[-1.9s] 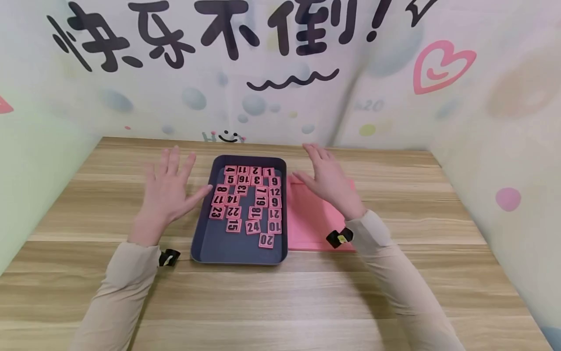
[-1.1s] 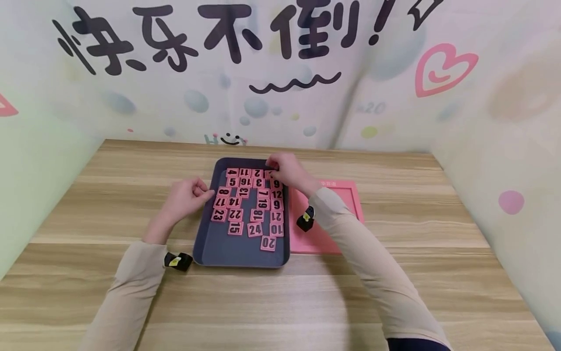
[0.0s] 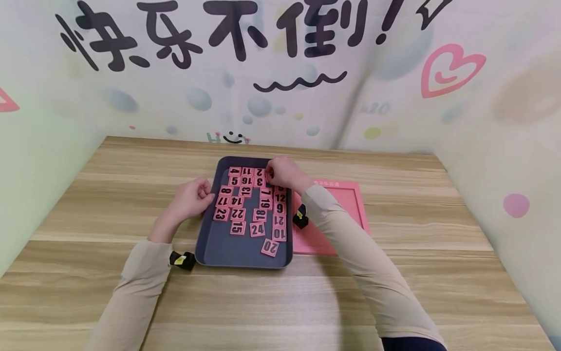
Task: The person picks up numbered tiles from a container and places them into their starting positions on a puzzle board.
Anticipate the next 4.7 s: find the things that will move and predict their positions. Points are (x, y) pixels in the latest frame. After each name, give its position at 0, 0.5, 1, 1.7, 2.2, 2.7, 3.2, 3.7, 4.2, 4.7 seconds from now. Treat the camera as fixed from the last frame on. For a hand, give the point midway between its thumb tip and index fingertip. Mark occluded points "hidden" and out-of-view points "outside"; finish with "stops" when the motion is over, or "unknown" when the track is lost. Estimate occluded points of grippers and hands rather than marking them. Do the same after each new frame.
pink number 1 tile: (269, 175) (272, 172) (305, 175) (301, 192) stops
right hand: (267, 176) (269, 173) (298, 177) (299, 192) (301, 191) (284, 170) (259, 167) (255, 169) (255, 174) (256, 174)

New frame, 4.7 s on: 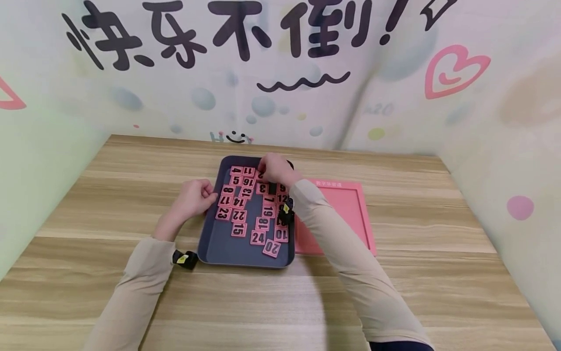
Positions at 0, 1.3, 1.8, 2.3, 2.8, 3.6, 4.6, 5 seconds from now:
pink number 2 tile: (261, 175) (305, 174) (319, 185) (320, 197) (320, 199) (319, 198) (315, 189) (315, 189)
right hand: (259, 174) (305, 175) (320, 187) (318, 196) (317, 200) (318, 198) (316, 187) (284, 175)

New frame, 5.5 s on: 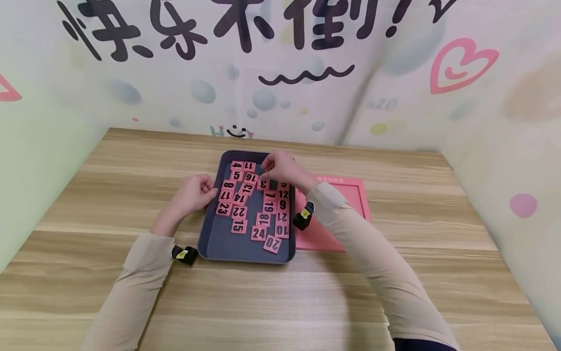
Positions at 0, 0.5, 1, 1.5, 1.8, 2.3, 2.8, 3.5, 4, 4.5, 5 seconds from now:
pink number 3 tile: (263, 184) (263, 184) (262, 183) (262, 179) (265, 173) (294, 172) (327, 188) (334, 201) (335, 202) (336, 201) (333, 193)
right hand: (260, 174) (258, 181) (259, 185) (259, 181) (263, 174) (292, 174) (325, 191) (330, 202) (337, 207) (336, 202) (333, 194)

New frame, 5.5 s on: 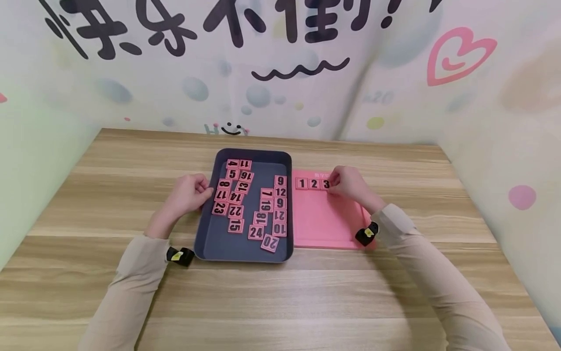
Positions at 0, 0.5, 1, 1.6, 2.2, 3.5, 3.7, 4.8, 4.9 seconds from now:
pink number 4 tile: (232, 163) (232, 163) (232, 163) (231, 163) (232, 166) (258, 164) (273, 168) (329, 205) (330, 207)
right hand: (328, 186) (295, 166) (245, 156) (229, 161) (229, 166) (257, 164) (271, 169) (330, 204) (331, 206)

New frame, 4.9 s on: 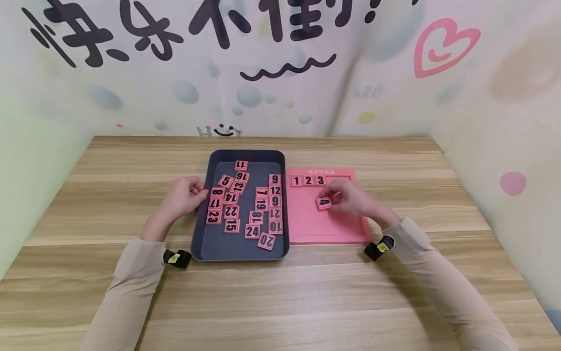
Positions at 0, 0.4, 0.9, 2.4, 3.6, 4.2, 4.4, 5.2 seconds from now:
pink number 4 tile: (323, 203) (325, 205) (326, 204) (332, 180) stops
right hand: (325, 202) (326, 204) (324, 205) (334, 182) (243, 169) (223, 174) (224, 177) (226, 179)

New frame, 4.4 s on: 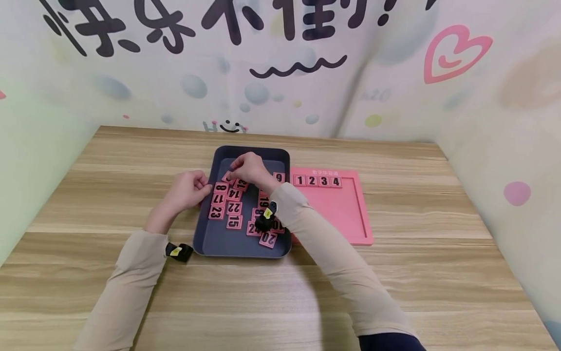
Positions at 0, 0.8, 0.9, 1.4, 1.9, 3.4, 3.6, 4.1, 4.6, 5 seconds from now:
pink number 5 tile: (229, 177) (231, 175) (232, 171) (247, 169) (282, 171) (349, 181) stops
right hand: (228, 173) (230, 175) (231, 173) (247, 170) (281, 172) (349, 181) (350, 181) (348, 182) (311, 168) (279, 166)

